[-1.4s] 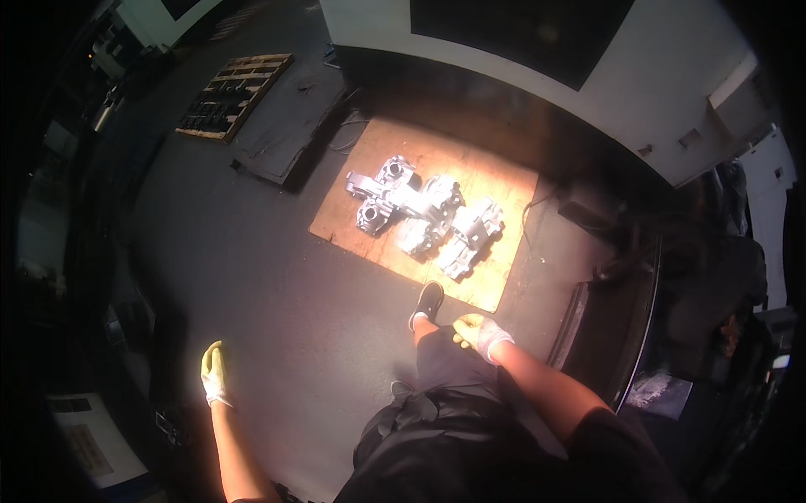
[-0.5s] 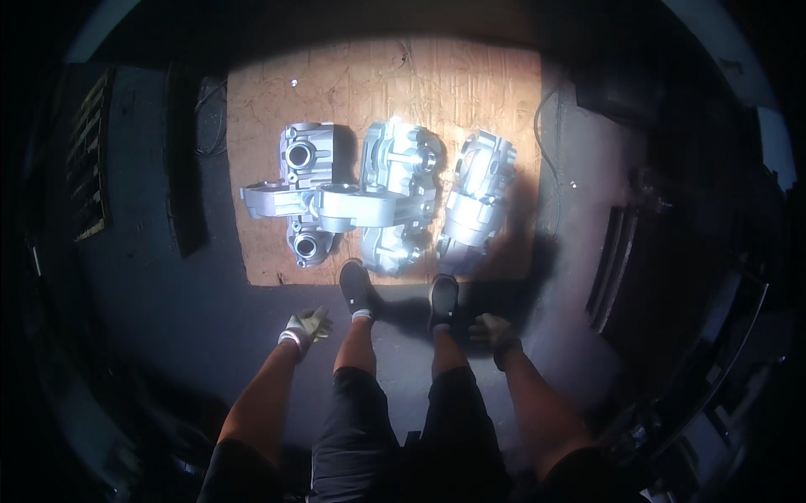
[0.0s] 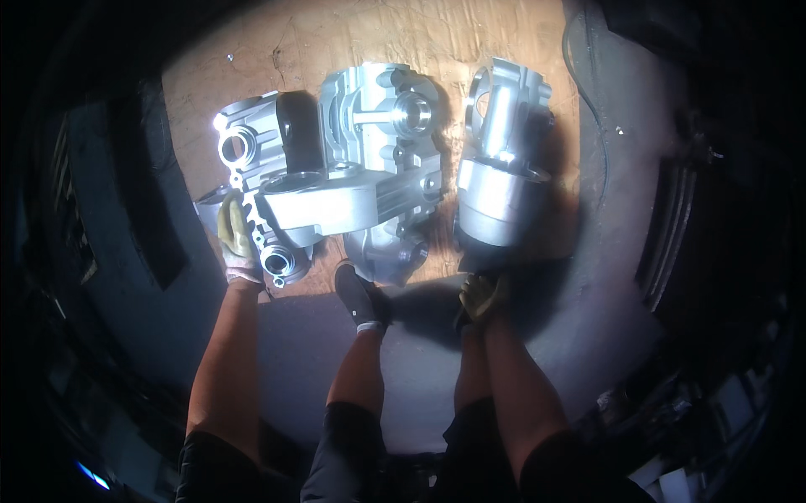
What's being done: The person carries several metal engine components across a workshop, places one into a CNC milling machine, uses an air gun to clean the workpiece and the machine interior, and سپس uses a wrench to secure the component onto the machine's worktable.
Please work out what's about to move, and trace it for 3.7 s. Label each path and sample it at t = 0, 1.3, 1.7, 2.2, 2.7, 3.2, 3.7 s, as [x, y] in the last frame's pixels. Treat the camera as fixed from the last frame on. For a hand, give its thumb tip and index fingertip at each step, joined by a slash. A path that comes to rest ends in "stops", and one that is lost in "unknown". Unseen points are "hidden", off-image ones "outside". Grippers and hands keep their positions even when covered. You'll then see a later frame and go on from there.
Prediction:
silver cast metal housing: [504, 170] [604, 69] [604, 41] [599, 150] [606, 128] [627, 132] [631, 131]
silver cast metal housing: [375, 176] [426, 164] [429, 164] [437, 165] [440, 172] [415, 180] [428, 244]
left hand: [234, 205]/[236, 194] [450, 180]/[426, 182] [428, 190]/[421, 183] [435, 190]/[428, 184] [436, 120]/[414, 120] [402, 63]/[413, 81] [420, 253]/[423, 249]
right hand: [504, 272]/[479, 274] [676, 137]/[674, 126] [668, 106]/[705, 89] [647, 229]/[690, 183] [656, 156]/[686, 118] [655, 166]/[688, 128] [650, 155]/[687, 125]

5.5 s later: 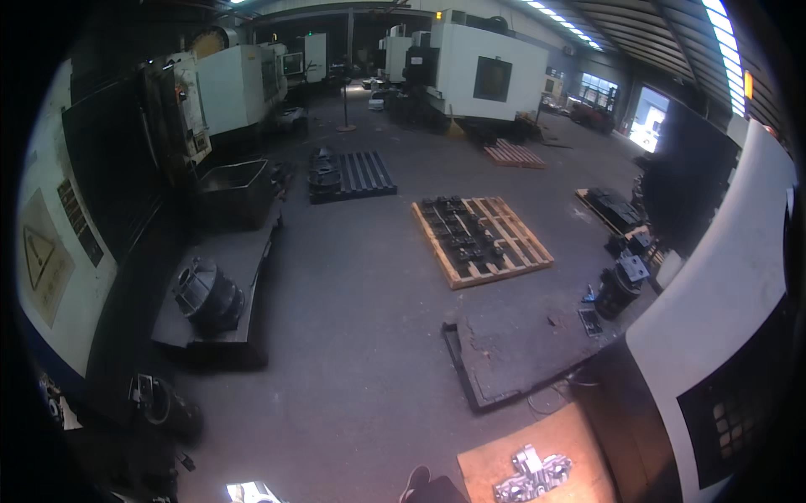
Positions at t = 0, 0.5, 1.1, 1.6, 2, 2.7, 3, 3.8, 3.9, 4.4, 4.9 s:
silver cast metal housing: outside [463, 382] [440, 264] [430, 218] [445, 198] [439, 161] [440, 149] [410, 124] [409, 122] [400, 115] [387, 109]
silver cast metal housing: [253, 493] [243, 371] [293, 244] [325, 190] [348, 160] [372, 143] [376, 133] [365, 120] [365, 119] [358, 112] [349, 111]
left hand: [241, 462]/[253, 473] [249, 339]/[259, 350] [294, 235]/[297, 244] [329, 187]/[329, 193] [352, 159]/[350, 163] [365, 138]/[367, 143] [375, 130]/[374, 135] [358, 115]/[362, 121] [358, 115]/[361, 120] [352, 108]/[355, 112] [344, 108]/[346, 112]
right hand: outside/[563, 484] [485, 388]/[502, 372] [449, 262]/[467, 258] [436, 214]/[451, 214] [450, 193]/[458, 197] [447, 157]/[453, 157] [444, 147]/[449, 147] [415, 122]/[417, 121] [413, 120]/[416, 120] [402, 113]/[405, 113] [388, 106]/[391, 107]

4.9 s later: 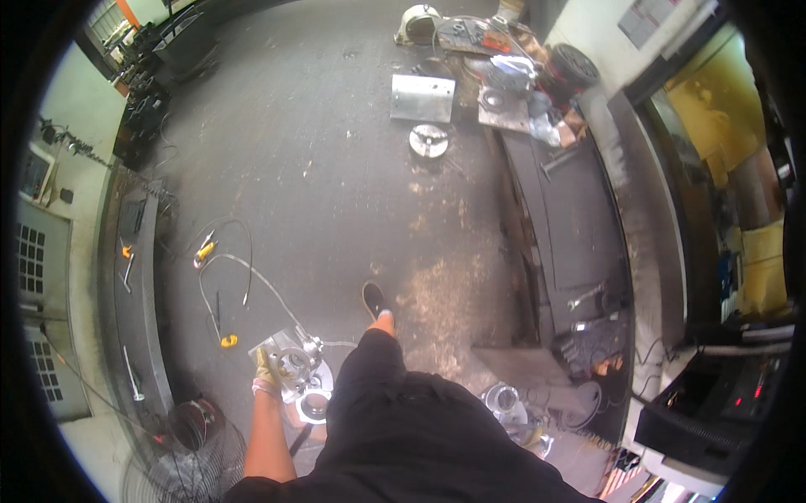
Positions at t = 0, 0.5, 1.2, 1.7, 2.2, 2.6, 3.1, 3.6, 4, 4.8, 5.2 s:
silver cast metal housing: [514, 417] [467, 227] [417, 48] [391, 14] outside outside outside outside outside outside outside
silver cast metal housing: [296, 371] [253, 195] [262, 57] [276, 0] outside outside outside outside outside outside outside
left hand: [258, 345]/[282, 350] [224, 206]/[239, 218] [247, 70]/[258, 78] [265, 14]/[272, 20] outside outside outside outside outside outside outside
right hand: [523, 438]/[538, 421] [476, 231]/[492, 218] [426, 39]/[436, 33] [394, 8]/[404, 8] outside outside outside outside outside outside outside

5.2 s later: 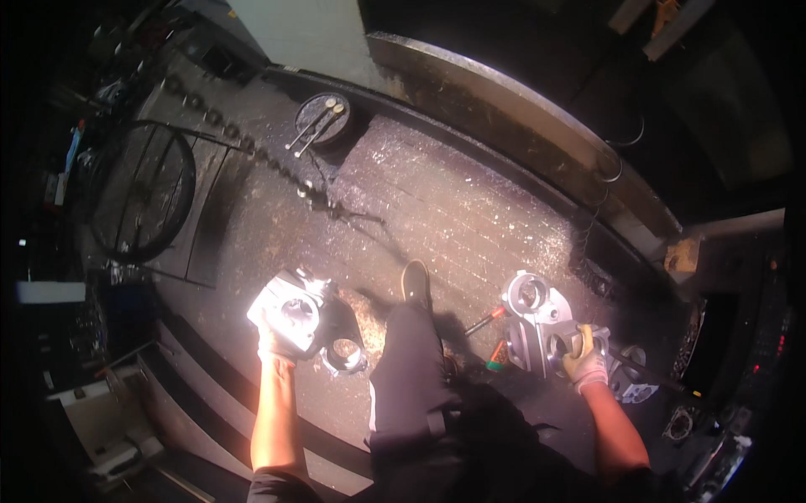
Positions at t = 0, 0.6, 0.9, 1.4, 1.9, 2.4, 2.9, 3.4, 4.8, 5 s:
silver cast metal housing: [544, 327] [421, 155] [378, 128] [372, 146] stops
silver cast metal housing: [306, 318] [322, 185] [322, 214] [312, 212] [310, 232] [306, 233] [306, 233] hidden hidden hidden
left hand: [259, 302]/[290, 296] [280, 216]/[303, 218] [274, 247]/[297, 246] [259, 263]/[287, 260] [260, 274]/[278, 283] [288, 312]/[289, 328] [447, 93]/[428, 86] unknown
right hand: [573, 356]/[581, 328] [426, 164]/[432, 166] [393, 141]/[397, 142] [379, 159]/[379, 159] [398, 146]/[394, 130] [575, 220]/[573, 211] [718, 101]/[712, 104] unknown

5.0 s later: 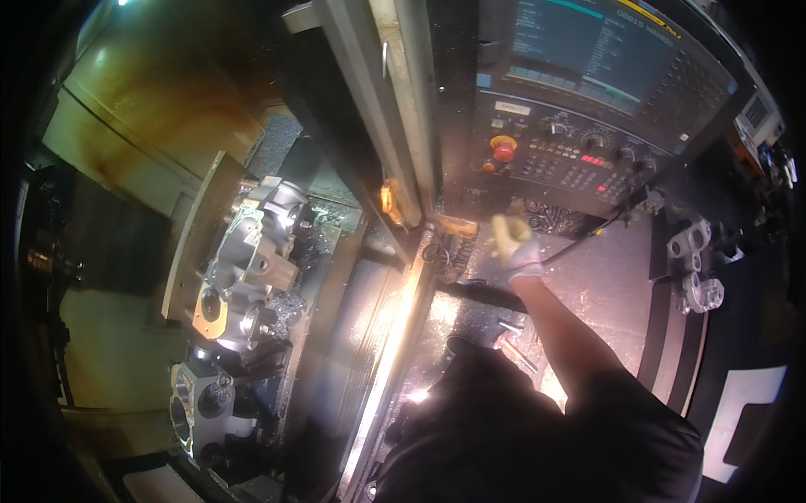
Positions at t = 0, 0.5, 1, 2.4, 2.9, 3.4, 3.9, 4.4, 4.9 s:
long metal wrench: hidden hidden hidden hidden hidden hidden [440, 263] [335, 358] [289, 310]
black rotary selector knob: [557, 127] [542, 138] [545, 134] hidden hidden hidden hidden hidden hidden
left hand: outside [294, 437]/[296, 435] [317, 471]/[316, 471] [374, 440]/[370, 445] [358, 446]/[354, 447] [366, 439]/[355, 444] [372, 366]/[347, 359] [320, 379]/[318, 385] [194, 312]/[174, 307]
right hand: [493, 220]/[494, 224] [526, 134]/[540, 158] [541, 134]/[514, 159] [530, 161]/[511, 174] [523, 212]/[530, 213] [539, 200]/[540, 197] [437, 281]/[432, 280] [357, 347]/[348, 341] [305, 300]/[314, 302]

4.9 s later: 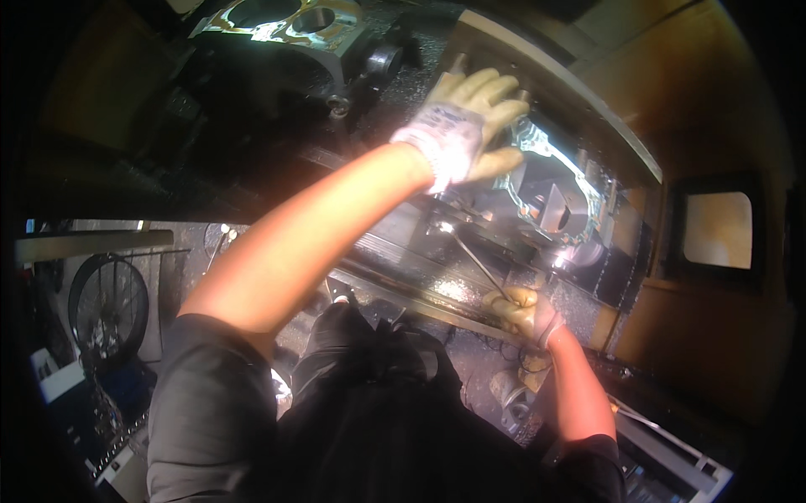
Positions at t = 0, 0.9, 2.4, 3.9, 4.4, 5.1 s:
long metal wrench: [479, 264] [498, 255] [590, 323] [369, 243] [324, 169] hidden
left hand: [514, 154]/[521, 101] [526, 146]/[525, 109] [519, 140]/[526, 102] [338, 287]/[332, 300] [249, 293]/[257, 295] [417, 200]/[437, 222]
right hand: [494, 303]/[488, 307] [542, 291]/[553, 274] [582, 327]/[589, 342] [396, 264]/[399, 263] [351, 160]/[333, 160] [567, 286]/[530, 269]

